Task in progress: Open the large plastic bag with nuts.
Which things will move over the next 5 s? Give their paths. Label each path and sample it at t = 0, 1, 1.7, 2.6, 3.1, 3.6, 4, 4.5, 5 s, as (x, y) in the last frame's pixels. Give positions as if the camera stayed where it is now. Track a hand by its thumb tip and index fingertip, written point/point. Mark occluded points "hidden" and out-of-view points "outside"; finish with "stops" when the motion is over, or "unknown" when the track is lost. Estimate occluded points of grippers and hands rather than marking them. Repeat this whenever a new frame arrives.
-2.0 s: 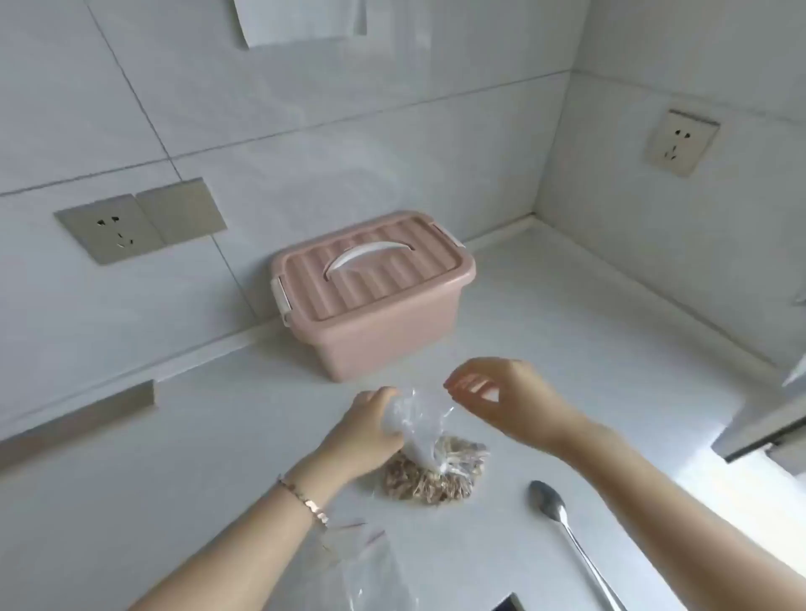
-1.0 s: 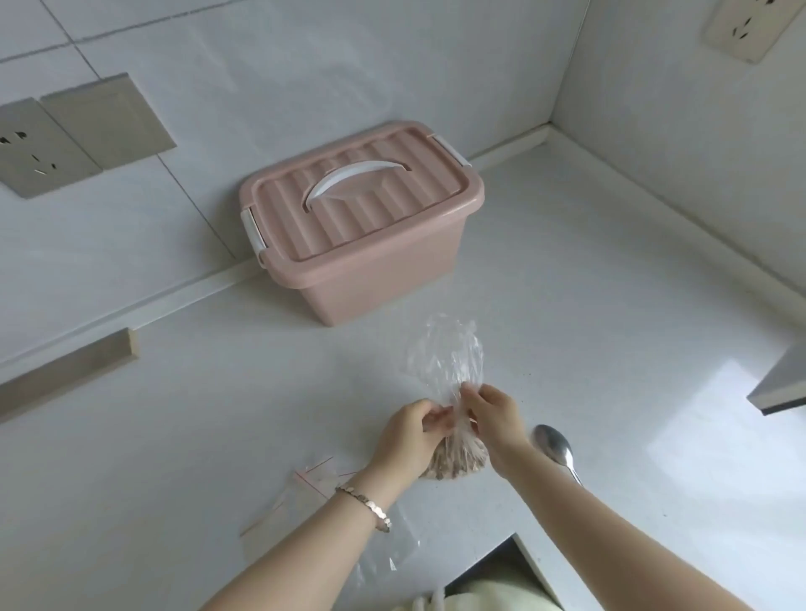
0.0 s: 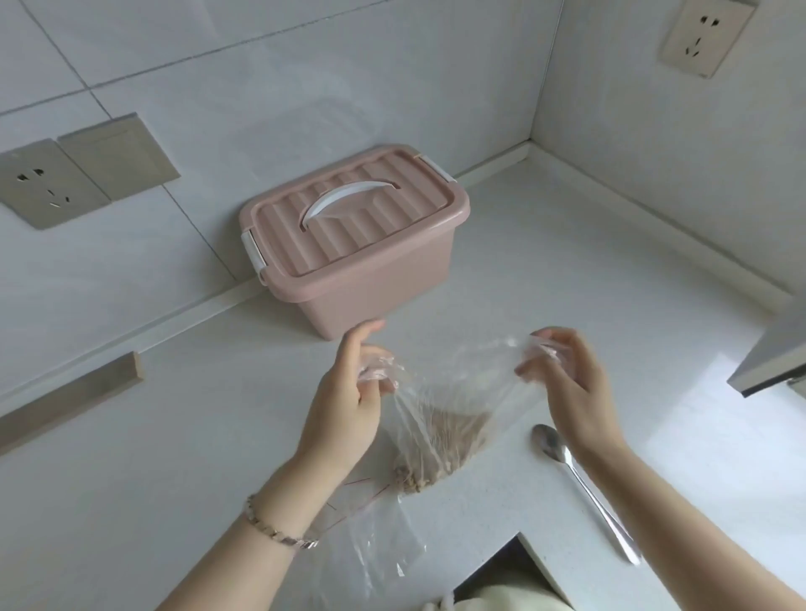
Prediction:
large clear plastic bag of nuts: (447, 422) (433, 451) (435, 448) (449, 435) (439, 432) (438, 429) (442, 438) (438, 450) (429, 450)
left hand: (368, 372)/(396, 328) (368, 387)/(399, 384) (346, 417)/(394, 401) (377, 442)/(409, 431) (367, 429)/(400, 415) (407, 417)/(376, 449) (384, 451)/(384, 424) (410, 488)/(401, 411) (355, 465)/(352, 437)
right hand: (533, 348)/(528, 335) (487, 400)/(511, 401) (489, 439)/(484, 389) (536, 433)/(496, 444) (524, 432)/(473, 441) (474, 457)/(468, 408) (474, 412)/(491, 418) (476, 495)/(467, 415) (480, 441)/(464, 416)

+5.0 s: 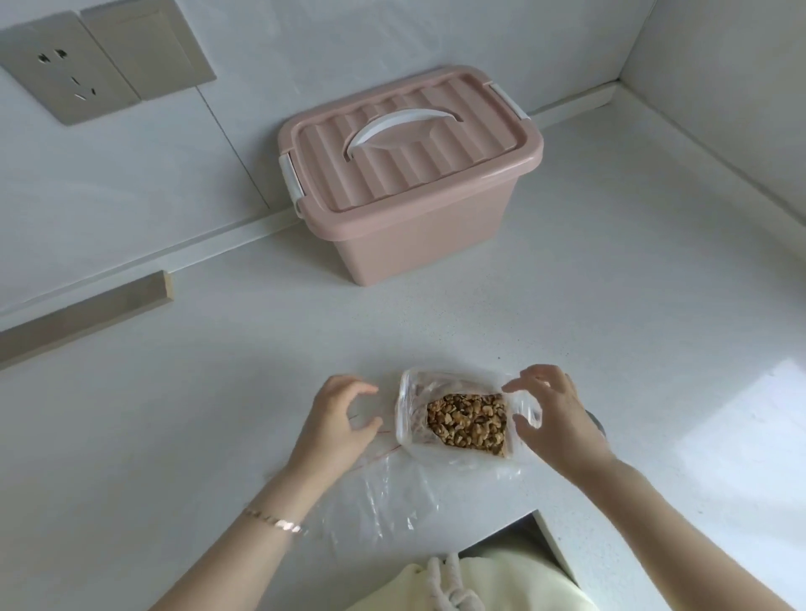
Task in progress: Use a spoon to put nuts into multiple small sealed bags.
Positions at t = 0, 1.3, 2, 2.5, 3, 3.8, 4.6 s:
metal spoon: (597, 426) (597, 426) (597, 426) (597, 426) (597, 426) hidden (605, 450)
small clear zip bag: hidden (422, 439) (428, 448) (435, 452) (446, 476) (471, 397) (426, 406)
left hand: (377, 419)/(378, 391) (430, 447)/(442, 450) (440, 459)/(449, 463) (443, 462)/(453, 469) (451, 464)/(447, 498) (526, 462)/(493, 328) (469, 417)/(439, 396)
right hand: (513, 416)/(499, 387) (433, 455)/(426, 448) (432, 481)/(424, 470) (435, 480)/(428, 475) (448, 458)/(444, 482) (476, 379)/(474, 387) (586, 449)/(597, 458)

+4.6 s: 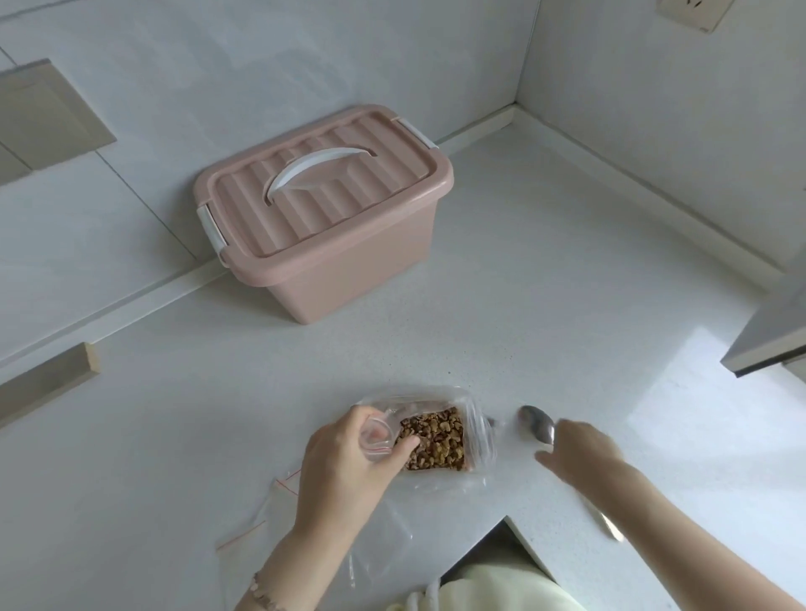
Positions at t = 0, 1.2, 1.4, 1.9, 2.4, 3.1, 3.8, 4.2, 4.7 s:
metal spoon: (554, 443) (461, 410) (471, 409) (491, 427) (468, 447) (474, 433) (437, 454) (487, 453) (492, 460)
small clear zip bag: (377, 437) (346, 480) (349, 480) (365, 479) (383, 483) (377, 473) (381, 474) (374, 481) (374, 490)
left hand: (419, 441)/(388, 425) (383, 476)/(363, 468) (387, 477)/(366, 468) (392, 483)/(371, 471) (415, 488)/(399, 477) (409, 478)/(381, 460) (416, 472)/(390, 459) (406, 485)/(382, 472) (403, 496)/(381, 477)
right hand: (540, 446)/(551, 453) (494, 439)/(472, 442) (468, 441)/(476, 442) (520, 395)/(513, 431) (497, 435)/(482, 455) (536, 392)/(507, 425) (463, 437)/(455, 460) (502, 427)/(495, 457) (538, 430)/(515, 456)

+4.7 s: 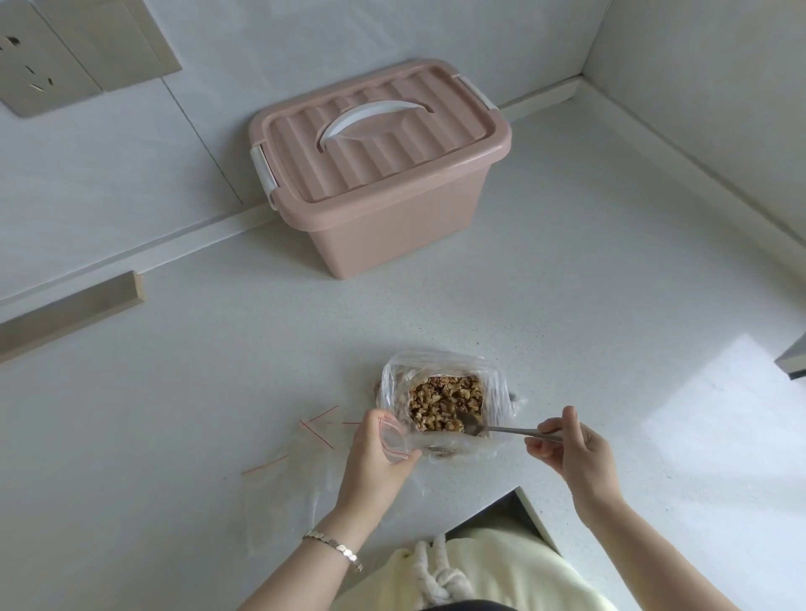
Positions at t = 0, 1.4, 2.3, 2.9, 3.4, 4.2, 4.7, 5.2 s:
metal spoon: (513, 431) (460, 433) (499, 420) (488, 426) (485, 430) (487, 437) (498, 419) (454, 418)
small clear zip bag: (394, 441) (413, 435) (406, 435) (410, 434) (401, 436) (396, 433) (396, 433) (409, 437)
left hand: (421, 451)/(403, 429) (438, 440)/(417, 415) (434, 442)/(416, 422) (438, 443)/(420, 423) (431, 442)/(413, 425) (428, 440)/(411, 425) (424, 441)/(407, 423) (432, 443)/(412, 418)
right hand: (565, 407)/(537, 429) (501, 426)/(484, 442) (539, 409)/(518, 426) (527, 411)/(505, 428) (525, 416)/(501, 434) (526, 423)/(504, 439) (554, 397)/(527, 419) (467, 382)/(461, 418)

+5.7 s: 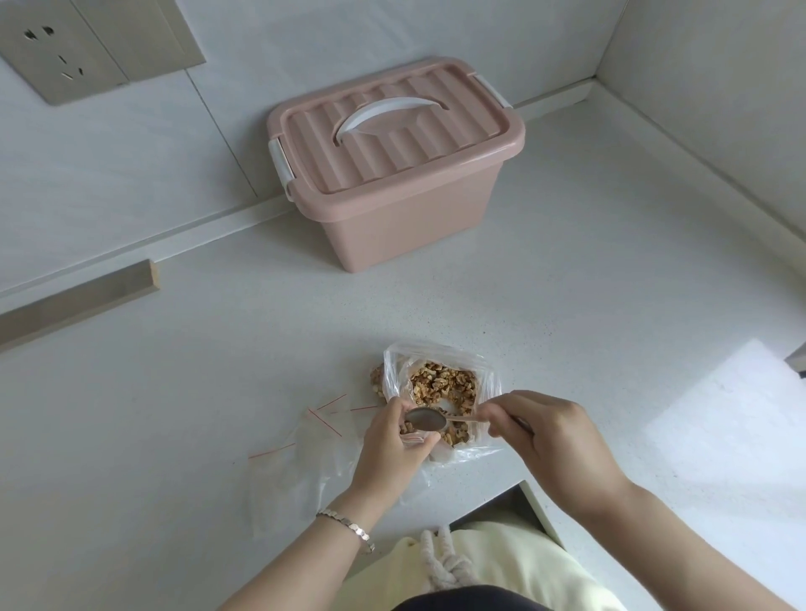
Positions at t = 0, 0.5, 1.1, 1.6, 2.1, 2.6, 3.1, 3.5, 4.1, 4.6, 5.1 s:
metal spoon: (462, 418) (509, 409) (491, 398) (498, 414) (470, 399) (443, 423) (505, 410) (488, 428) (489, 402) (500, 403) (481, 431)
small clear zip bag: (416, 431) (405, 431) (399, 424) (399, 424) (412, 423) (411, 432) (400, 425) stops
right hand: (487, 399)/(479, 420) (563, 371)/(544, 397) (516, 401)/(501, 408) (557, 395)/(528, 413) (503, 361)/(485, 392) (461, 400)/(460, 424) (533, 400)/(521, 418) (532, 408)/(509, 428) (542, 364)/(514, 395) (526, 380)/(516, 404) (525, 411)/(503, 430)

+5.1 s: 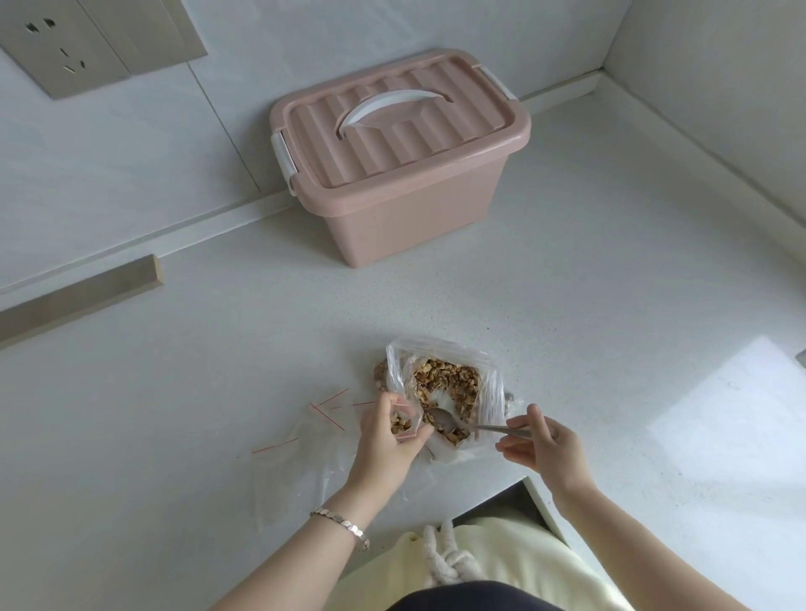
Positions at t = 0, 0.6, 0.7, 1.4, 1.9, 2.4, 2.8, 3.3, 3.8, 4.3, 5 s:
metal spoon: (485, 427) (485, 389) (480, 388) (482, 376) (489, 381) (482, 376) (477, 386) (497, 369) (489, 383) (491, 414) (503, 416)
small clear zip bag: (404, 421) (404, 413) (403, 412) (378, 396) (325, 308) (318, 323) stops
small clear zip bag: hidden hidden hidden hidden hidden (327, 438) (336, 435) (382, 371) (425, 395) (442, 408) (445, 416)
left hand: (427, 425)/(413, 409) (432, 419)/(413, 406) (433, 410)/(413, 396) (415, 388)/(392, 382) (338, 312)/(308, 303) (327, 391)/(316, 367) (309, 426)/(304, 413) (358, 341)/(360, 339) (418, 369)/(412, 353) (470, 397)/(454, 414) (455, 406)/(462, 418)
right hand: (529, 407)/(506, 427) (557, 360)/(525, 385) (540, 363)/(509, 388) (538, 365)/(514, 386) (538, 358)/(510, 380) (522, 349)/(502, 381) (523, 363)/(500, 391) (510, 332)/(511, 373) (440, 384)/(444, 384) (456, 410)/(445, 419) (448, 417)/(443, 422)

